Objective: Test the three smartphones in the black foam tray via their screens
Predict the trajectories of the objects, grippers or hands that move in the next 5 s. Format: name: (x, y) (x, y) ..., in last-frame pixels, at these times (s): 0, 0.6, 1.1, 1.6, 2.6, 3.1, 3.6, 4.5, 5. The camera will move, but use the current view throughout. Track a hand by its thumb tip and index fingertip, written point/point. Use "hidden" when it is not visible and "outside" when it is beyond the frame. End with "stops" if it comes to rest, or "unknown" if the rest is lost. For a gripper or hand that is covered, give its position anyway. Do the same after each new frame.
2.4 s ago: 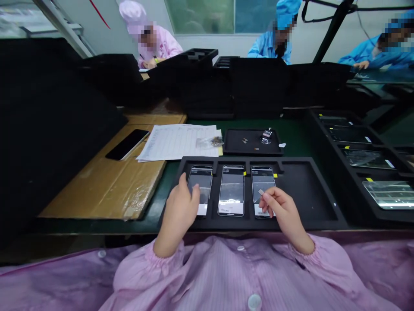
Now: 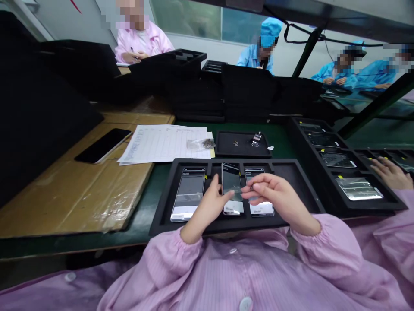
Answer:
smartphone with yellow tag: (232, 188) (225, 174) (221, 174) (212, 171) (218, 199) (218, 196) (225, 194) stops
small silver connector plug: (245, 189) (243, 207) (241, 203) (243, 203) hidden hidden hidden hidden hidden
left hand: (236, 191)/(227, 176) (229, 177)/(222, 172) (228, 177)/(218, 174) (225, 181)/(208, 170) (231, 205)/(222, 182) (236, 210)/(224, 182) (225, 198)/(222, 179) (232, 199)/(237, 187) (259, 183)/(256, 181)
right hand: (251, 184)/(248, 184) (245, 213)/(244, 208) (242, 204)/(255, 199) (242, 201)/(254, 193) outside/(125, 240) (164, 292)/(146, 221) (214, 184)/(199, 164) (233, 149)/(235, 147) (235, 147)/(236, 147)

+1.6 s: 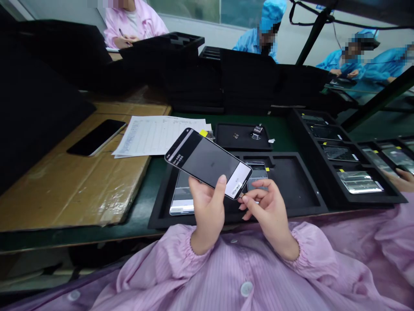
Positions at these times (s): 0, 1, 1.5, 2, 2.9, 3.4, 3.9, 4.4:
smartphone with yellow tag: (208, 163) (215, 193) (216, 189) (223, 186) stops
smartphone with yellow tag: (258, 174) (258, 174) (258, 174) (258, 174) (258, 174) (257, 186) (248, 175) (234, 159)
left hand: (223, 174)/(204, 162) (229, 197)/(220, 174) (234, 202)/(221, 175) (223, 190)/(220, 172) (230, 191)/(235, 180) (258, 175)/(255, 174) unknown
right hand: (241, 194)/(252, 185) (149, 308)/(119, 235) (161, 285)/(141, 215) (211, 176)/(195, 156) (231, 141)/(233, 139) (233, 139)/(234, 138) (241, 131)/(237, 131) (253, 205)/(249, 203)

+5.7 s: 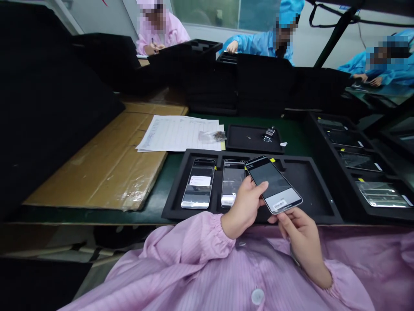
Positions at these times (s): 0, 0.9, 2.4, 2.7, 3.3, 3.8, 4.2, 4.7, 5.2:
left hand: (270, 182)/(266, 177) (193, 176)/(185, 154) (178, 190)/(166, 171) (175, 178)/(172, 164) (179, 182)/(167, 156) (189, 194)/(195, 173) (184, 190)/(183, 166) (179, 186)/(178, 165) (186, 180)/(182, 168)
right hand: (278, 210)/(274, 218) (294, 196)/(288, 191) (285, 190)/(288, 177) (293, 191)/(302, 175) (292, 192)/(304, 175) (248, 203)/(237, 193) (276, 190)/(274, 174) (287, 185)/(292, 170) (288, 183)/(294, 168)

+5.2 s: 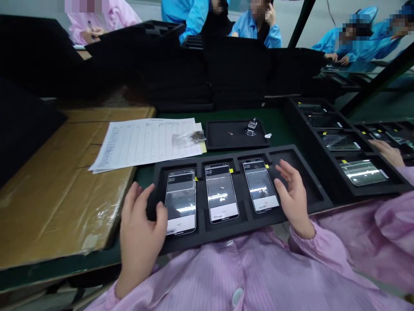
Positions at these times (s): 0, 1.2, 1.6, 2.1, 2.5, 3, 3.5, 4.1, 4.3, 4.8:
small clear plastic bag of parts: (190, 138) (190, 138) (190, 138) (189, 140) (191, 126) (225, 123) (229, 126) (217, 129) stops
bunch of small SIM card trays: (251, 128) (251, 128) (251, 128) (251, 128) (251, 128) (251, 128) (251, 128) (251, 128) (252, 126) (232, 124)
left hand: (160, 201)/(155, 186) (160, 201)/(156, 184) (155, 186)/(153, 170) (187, 137)/(180, 137) (193, 110)/(191, 114) (227, 110)/(225, 120) (226, 136)/(224, 131) (240, 130)/(245, 114) (250, 130)/(255, 117) (233, 133)/(228, 117)
right hand: (277, 180)/(281, 163) (274, 180)/(273, 167) (272, 180)/(270, 170) (270, 183)/(265, 176) (269, 183)/(262, 178) (269, 183)/(262, 179) (232, 138)/(232, 138) (249, 126)/(253, 125) (258, 130)/(262, 130) (246, 136)/(250, 138)

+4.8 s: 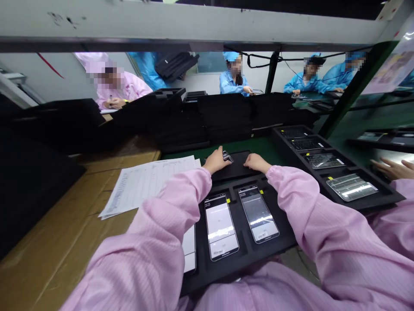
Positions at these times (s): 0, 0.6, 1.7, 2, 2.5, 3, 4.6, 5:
smartphone with yellow tag: (190, 249) (190, 249) (190, 249) (184, 239) (170, 239) (191, 240) (181, 239) (182, 239)
left hand: (230, 164)/(224, 151) (215, 168)/(217, 161) (178, 245)/(165, 226) (172, 241)/(162, 223) (149, 235)/(172, 223) (181, 254)/(185, 228) (172, 233)/(171, 218) (201, 249)/(208, 226)
right hand: (242, 165)/(246, 166) (243, 164)/(248, 166) (238, 239)/(229, 220) (238, 238)/(232, 220) (229, 251)/(220, 230) (199, 310)/(195, 292) (262, 216)/(256, 205) (290, 223)/(280, 210)

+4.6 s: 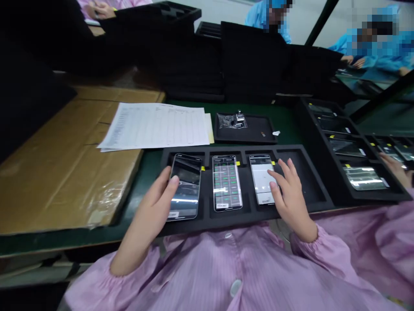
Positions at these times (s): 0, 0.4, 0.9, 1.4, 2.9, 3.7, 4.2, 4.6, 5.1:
left hand: (177, 179)/(175, 166) (208, 199)/(218, 181) (228, 218)/(240, 205) (196, 211)/(214, 183) unknown
right hand: (271, 184)/(265, 173) (298, 195)/(292, 182) (298, 215)/(290, 209) (299, 210)/(290, 200) (306, 184)/(296, 177) (302, 181)/(298, 175) (300, 183)/(298, 182) (296, 183)/(293, 182) (293, 183)/(291, 181)

